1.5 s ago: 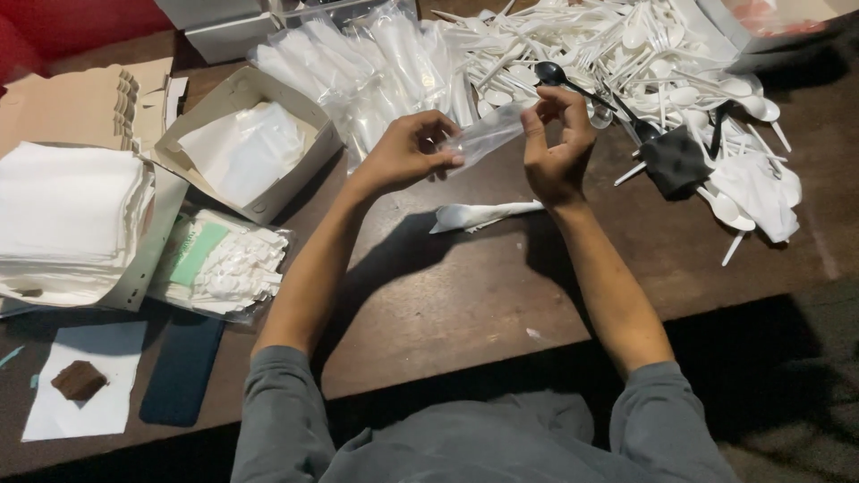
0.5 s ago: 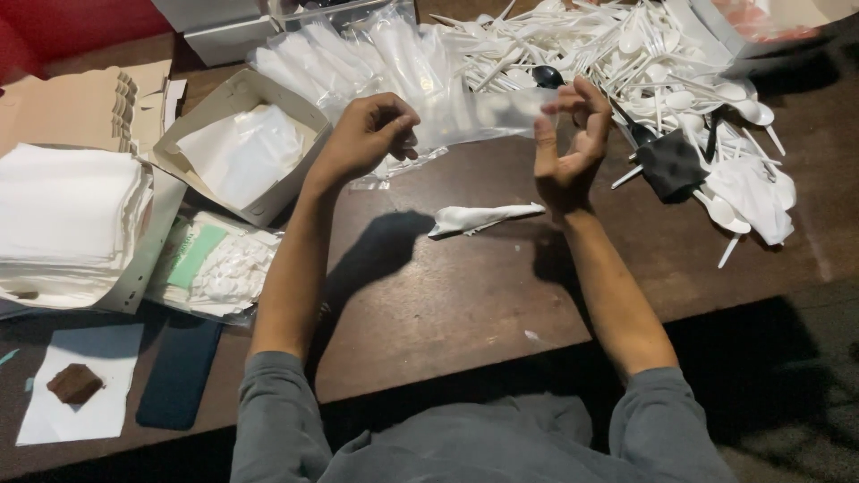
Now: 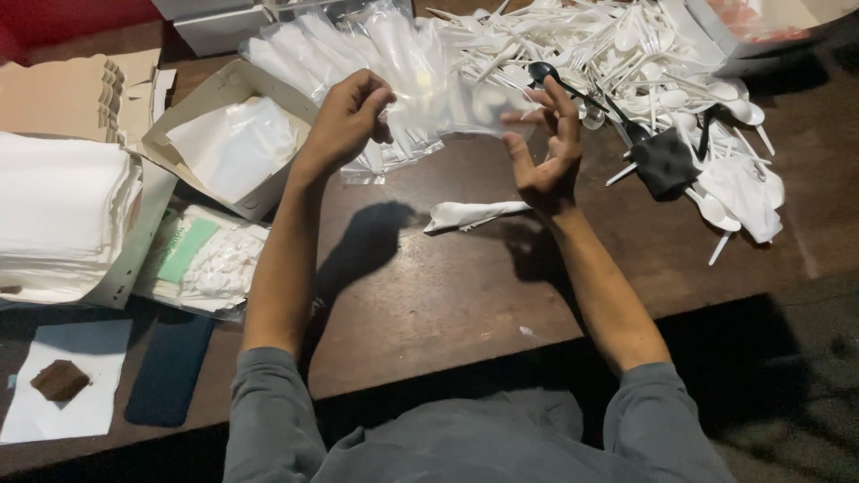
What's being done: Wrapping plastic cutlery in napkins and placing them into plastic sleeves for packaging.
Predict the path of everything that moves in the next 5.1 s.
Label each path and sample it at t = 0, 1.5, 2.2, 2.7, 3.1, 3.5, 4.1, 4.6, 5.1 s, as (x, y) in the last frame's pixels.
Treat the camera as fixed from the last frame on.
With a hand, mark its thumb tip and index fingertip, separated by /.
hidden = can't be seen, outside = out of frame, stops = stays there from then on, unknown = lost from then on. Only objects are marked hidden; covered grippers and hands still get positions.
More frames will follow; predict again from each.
clear plastic sleeve: (463, 110) (460, 128) (451, 141) (447, 153) (423, 177) (422, 162) (422, 179) (420, 174) (421, 140)
napkin-wrapped cutlery: (474, 213) (474, 213) (474, 213) (474, 213) (474, 213) (474, 213) (463, 215) (470, 204) (522, 72)
left hand: (389, 92)/(391, 102) (382, 94)/(387, 101) (385, 137)/(409, 83) (457, 154)/(457, 146) (458, 156)/(454, 139) (443, 134)/(444, 130) (447, 167)/(449, 158) (447, 161)/(448, 150) (435, 113)/(435, 108)
right hand: (508, 130)/(547, 83) (516, 114)/(539, 99) (516, 132)/(559, 80) (468, 154)/(518, 107) (469, 155)/(476, 143) (498, 144)/(497, 133) (462, 215)/(471, 206) (470, 203)/(469, 192) (534, 73)/(543, 49)

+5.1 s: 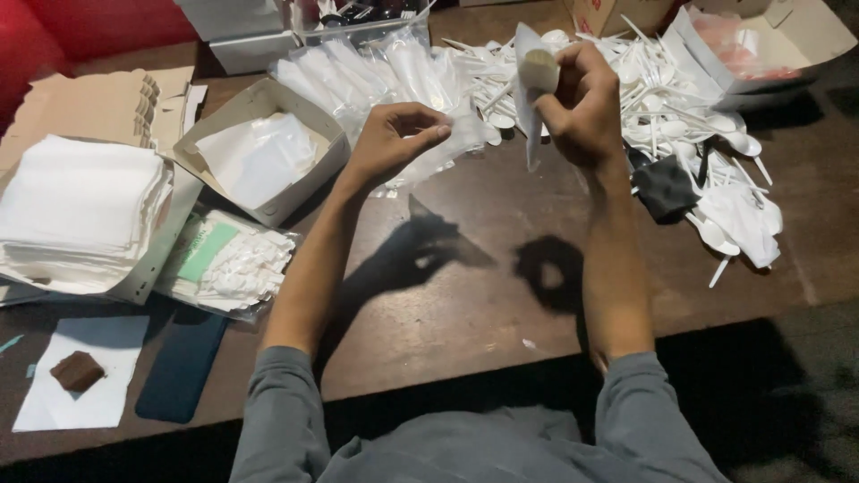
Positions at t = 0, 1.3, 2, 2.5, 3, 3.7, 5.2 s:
clear plastic sleeve: (436, 156) (411, 156) (426, 157) (433, 158) (442, 149) (442, 151) (447, 129)
napkin-wrapped cutlery: (533, 94) (511, 68) (461, 127) (454, 135) (447, 137) (442, 145) (441, 112)
left hand: (451, 131)/(451, 126) (434, 122)/(431, 122) (451, 142)/(436, 134) (449, 151)/(453, 121) (456, 124)/(452, 95) (462, 120)/(459, 101) (405, 89)/(399, 79)
right hand: (543, 98)/(551, 76) (516, 70)/(551, 47) (469, 126)/(478, 114) (468, 127)/(483, 119) (475, 112)/(487, 112) (473, 112)/(468, 118) (458, 153)/(456, 141)

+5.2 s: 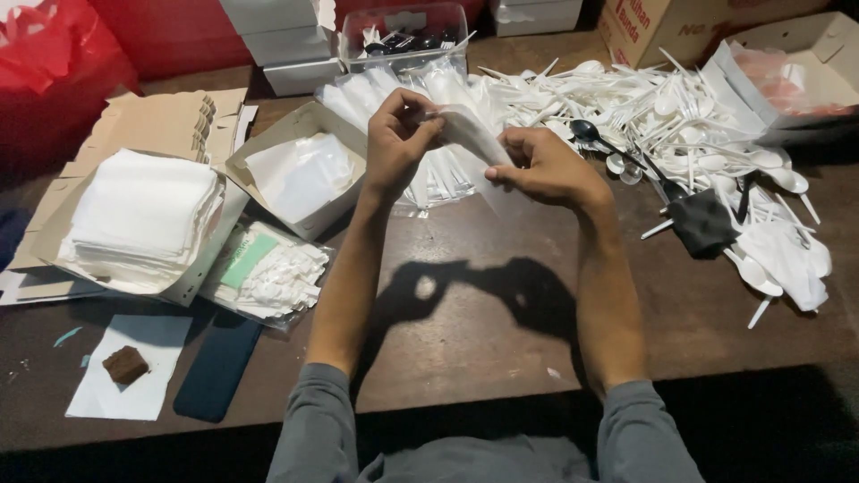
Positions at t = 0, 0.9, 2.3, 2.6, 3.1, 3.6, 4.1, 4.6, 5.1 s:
clear plastic sleeve: (481, 154) (475, 144) (497, 163) (494, 169) (498, 181) (496, 186) (499, 185) (480, 169) (433, 148)
napkin-wrapped cutlery: (478, 141) (471, 131) (492, 155) (489, 166) (493, 172) (491, 178) (496, 180) (477, 163) (432, 145)
left hand: (443, 115)/(438, 107) (425, 124)/(419, 121) (456, 127)/(450, 100) (459, 135)/(450, 111) (467, 145)/(463, 135) (469, 151)/(467, 108) (489, 164)/(477, 97) (458, 143)/(448, 95) (418, 115)/(388, 92)
right hand: (490, 177)/(488, 166) (532, 146)/(532, 132) (522, 151)/(528, 112) (496, 160)/(496, 163) (483, 169)/(491, 161) (478, 167)/(504, 166) (494, 148)/(501, 150) (473, 170)/(486, 118) (447, 165)/(454, 162)

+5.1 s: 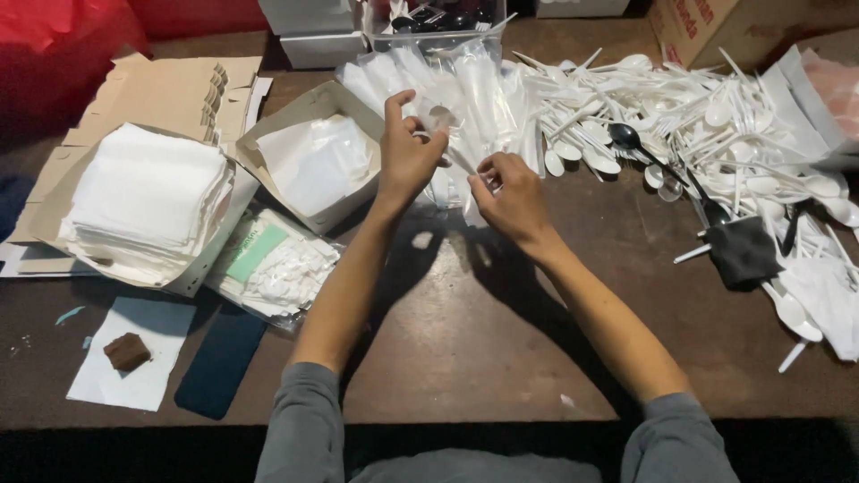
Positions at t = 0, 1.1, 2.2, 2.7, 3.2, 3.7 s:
clear plastic sleeve: (459, 161) (496, 237) (499, 228) (499, 228) (499, 228) (502, 239)
napkin-wrapped cutlery: (458, 156) (499, 231) (503, 224) (503, 224) (503, 224) (505, 235)
wrapped toothpick: hidden hidden (324, 286) (403, 239) (527, 211) (550, 214)
left hand: (446, 125)/(416, 95) (493, 220)/(486, 197) (303, 258)/(300, 247) (309, 233)/(305, 231) (377, 175)/(373, 180) (494, 206)/(486, 209)
right hand: (473, 179)/(480, 176) (490, 247)/(497, 240) (322, 291)/(327, 287) (418, 239)/(425, 239) (543, 220)/(544, 221) (574, 214)/(570, 213)

